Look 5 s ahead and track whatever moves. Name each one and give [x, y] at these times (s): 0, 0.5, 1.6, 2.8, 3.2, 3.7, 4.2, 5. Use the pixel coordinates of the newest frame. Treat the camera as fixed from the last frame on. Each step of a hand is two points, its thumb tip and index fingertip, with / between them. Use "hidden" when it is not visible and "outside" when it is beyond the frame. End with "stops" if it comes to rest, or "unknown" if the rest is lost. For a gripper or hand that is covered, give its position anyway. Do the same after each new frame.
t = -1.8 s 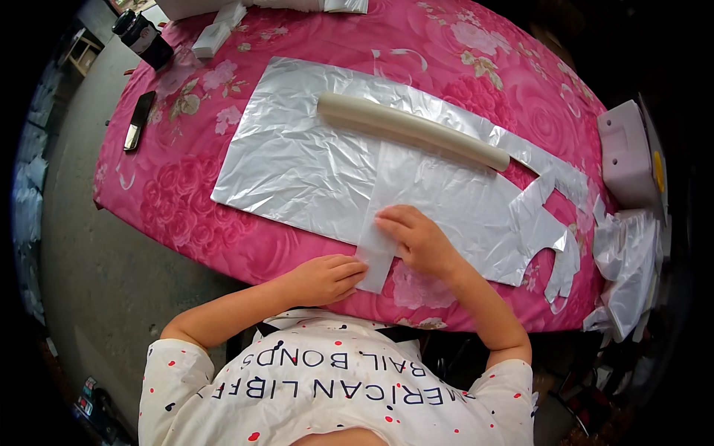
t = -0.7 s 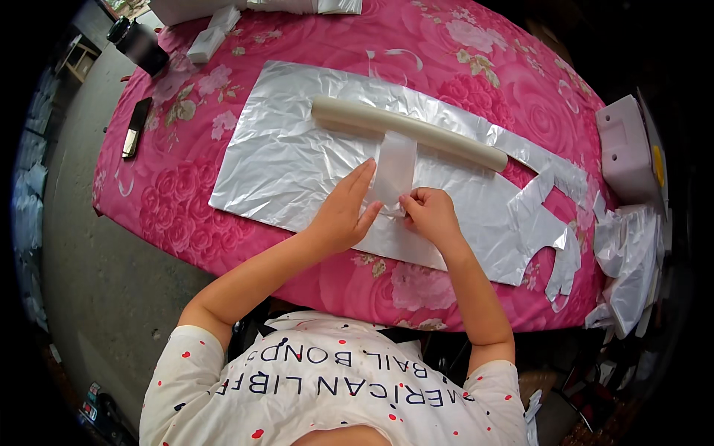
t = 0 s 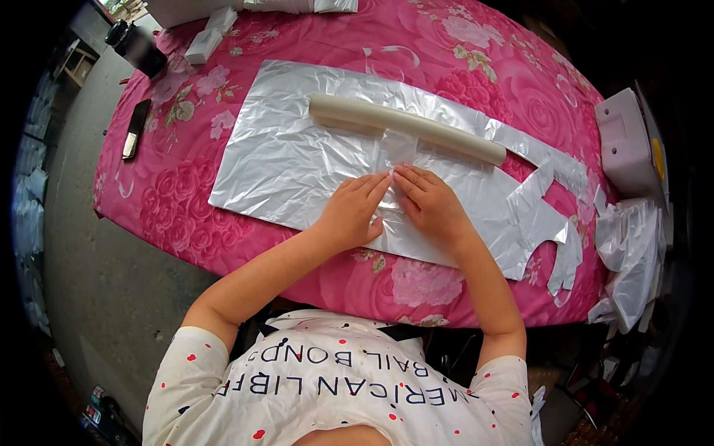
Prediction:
cream plastic tube: [408, 126] [408, 126] [408, 126] [408, 126] [408, 126] [408, 126] [407, 135] [404, 169]
thin translucent plastic apron: [395, 169] [390, 214] [394, 187] [379, 196] [273, 287] [348, 147] [399, 68] [401, 65]
thin translucent plastic apron: [363, 165] [363, 165] [363, 165] [363, 165] [363, 165] [363, 165] [363, 165] [419, 190]
left hand: [378, 216]/[390, 177] [369, 233]/[392, 212] [390, 203]/[399, 169] [314, 285]/[326, 279] [277, 300]/[287, 303] [282, 241]/[280, 213] [310, 179]/[293, 140] [301, 177]/[289, 136]
right hand: [407, 199]/[399, 177] [409, 219]/[396, 211] [401, 186]/[408, 203] [346, 202]/[359, 158] [259, 312]/[254, 266] [356, 144]/[357, 146] [414, 75]/[426, 69] [536, 203]/[537, 189]

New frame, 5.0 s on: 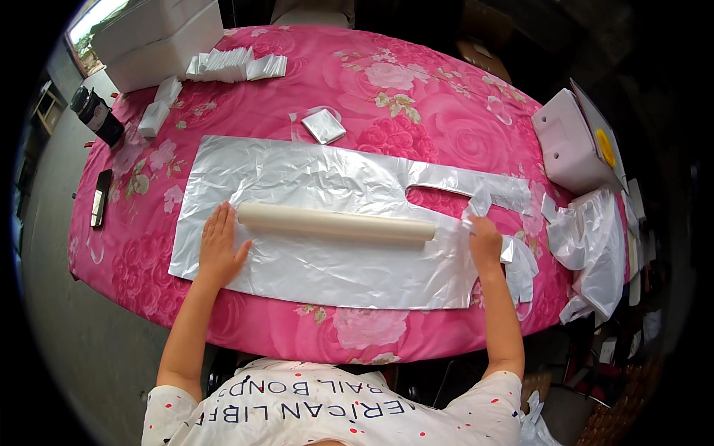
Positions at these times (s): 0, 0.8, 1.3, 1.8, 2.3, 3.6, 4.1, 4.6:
cream plastic tube: [337, 224] [321, 229] [263, 255] [467, 246] [481, 256] [380, 261] [389, 262] [387, 264]
thin translucent plastic apron: [346, 245] [305, 252] [305, 252] [305, 252] [305, 252] [358, 233] [360, 232] [368, 235]
left hand: [246, 243]/[230, 207] [249, 240]/[230, 205] [233, 237]/[212, 206] unknown
right hand: [476, 230]/[475, 216] [331, 247]/[324, 204] [257, 267]/[261, 222] [460, 248]/[481, 220] [479, 255]/[498, 233] [523, 263]/[532, 257] [506, 259]/[514, 248] [521, 268]/[525, 267]

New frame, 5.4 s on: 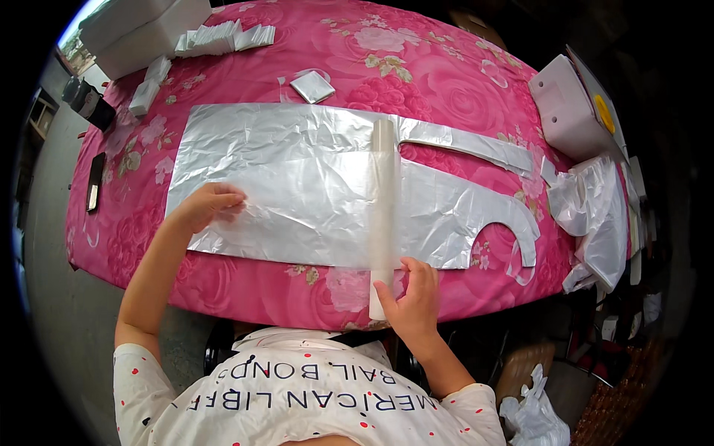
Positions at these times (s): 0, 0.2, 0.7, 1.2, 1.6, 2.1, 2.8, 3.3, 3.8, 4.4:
cream plastic tube: [383, 221] [381, 220] [388, 220] [384, 220] [384, 220] [384, 220] [376, 221] [220, 204] [192, 193] [263, 187]
thin translucent plastic apron: [324, 206] [307, 201] [308, 196] [312, 189] [308, 189] [311, 185] [304, 185] [245, 195] [218, 177] [293, 157]
left hand: [243, 199]/[247, 200] [208, 189]/[210, 179] [371, 228]/[375, 195] [370, 232]/[372, 197] [370, 232]/[371, 196] [374, 229]/[379, 196] [333, 127]/[354, 144] [133, 219]/[157, 212] [204, 271]/[176, 250] [239, 258]/[261, 248]
right hand: [376, 285]/[395, 267] [370, 300]/[393, 290] [376, 287]/[395, 287] [432, 128]/[417, 128] [509, 100]/[494, 82] [220, 210]/[223, 177] [369, 238]/[370, 200] [215, 241]/[201, 224] [182, 191]/[185, 152] [235, 167]/[246, 155]

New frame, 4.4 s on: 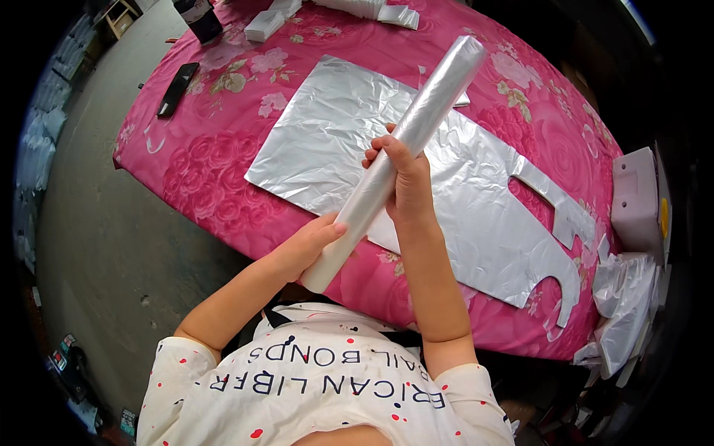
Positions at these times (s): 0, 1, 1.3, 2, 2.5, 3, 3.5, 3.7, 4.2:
cream plastic tube: [390, 165] [338, 254] [335, 263] [372, 256] [398, 194] [410, 204] [420, 231] [417, 195] [436, 146]
thin translucent plastic apron: [405, 145] [378, 224] [382, 223] [430, 200] [429, 189] [420, 190] [407, 205] [404, 214] [403, 221]
left hand: [346, 226]/[360, 222] [300, 304]/[306, 297] [302, 304]/[310, 295] [297, 268]/[309, 242] [383, 284]/[416, 242] [386, 304]/[411, 252] [389, 314]/[410, 264] [389, 316]/[410, 269] [353, 291]/[369, 284]
right hand: [385, 136]/[385, 127] [425, 177]/[424, 187] [431, 184]/[429, 189] [491, 149]/[488, 153] [472, 137]/[471, 138] [432, 227]/[430, 201] [451, 249]/[451, 221] [444, 213]/[439, 188] [423, 236]/[410, 215]

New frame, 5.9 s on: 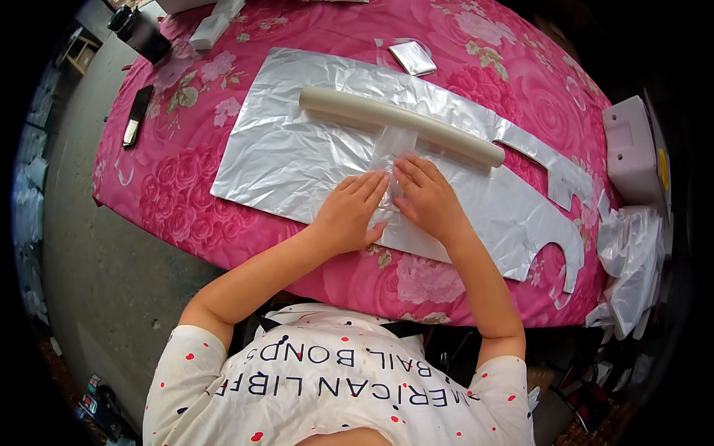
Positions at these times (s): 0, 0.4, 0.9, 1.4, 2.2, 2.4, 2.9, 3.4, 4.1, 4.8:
cream plastic tube: [404, 123] [404, 123] [404, 123] [404, 123] [404, 123] [404, 123] [404, 123] [404, 123] [399, 129] [434, 177]
thin translucent plastic apron: [393, 169] [390, 183] [384, 193] [386, 180] [393, 192] [378, 179] [280, 269] [326, 211] [413, 59] [418, 58]
left hand: [378, 222]/[386, 178] [370, 218]/[388, 199] [364, 211]/[368, 177] [368, 184]/[372, 152] [403, 219]/[388, 151] [364, 212]/[356, 169] [281, 294]/[295, 295] [300, 258]/[304, 236] [316, 270]/[318, 247] [437, 235]/[448, 190]
right hand: [401, 197]/[401, 167] [413, 198]/[393, 184] [400, 203]/[395, 199] [400, 182]/[403, 199] [413, 203]/[418, 193] [387, 179]/[391, 155] [265, 293]/[263, 247] [339, 195]/[343, 192] [432, 85]/[437, 82] [468, 230]/[482, 207]

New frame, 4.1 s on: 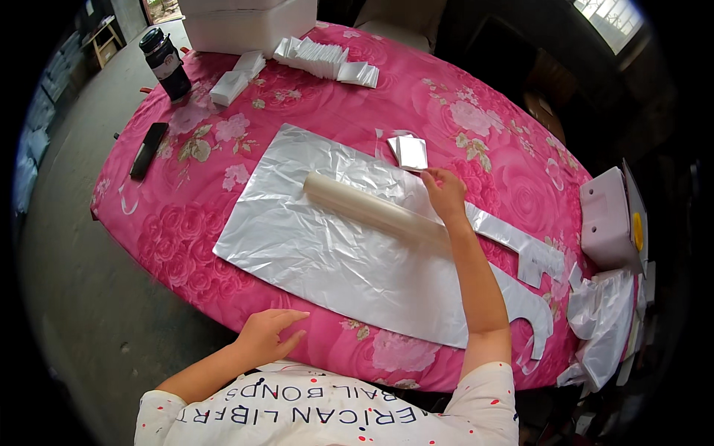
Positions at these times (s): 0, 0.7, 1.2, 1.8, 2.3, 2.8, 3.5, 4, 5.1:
cream plastic tube: [390, 216] [417, 264] [434, 283] [443, 289] [438, 295] [435, 300] [435, 300] [435, 300] [441, 297]
thin translucent plastic apron: [379, 248] [379, 248] [416, 259] [394, 268] [382, 260] [382, 251] [377, 248] [389, 250] [382, 245]
left hand: [304, 336]/[308, 316] [414, 314]/[427, 277] [431, 334]/[445, 305] [349, 250]/[346, 253] [354, 240]/[368, 226] [422, 302]/[432, 274] [421, 302]/[432, 275] [425, 302]/[434, 274] [444, 208]/[453, 225]
right hand: [425, 178]/[430, 174] [442, 310]/[457, 290] [533, 329]/[536, 327] [404, 354]/[423, 347] [405, 366]/[416, 366] [446, 295]/[438, 313] [574, 251]/[573, 239] [425, 190]/[416, 172] [418, 332]/[456, 301]

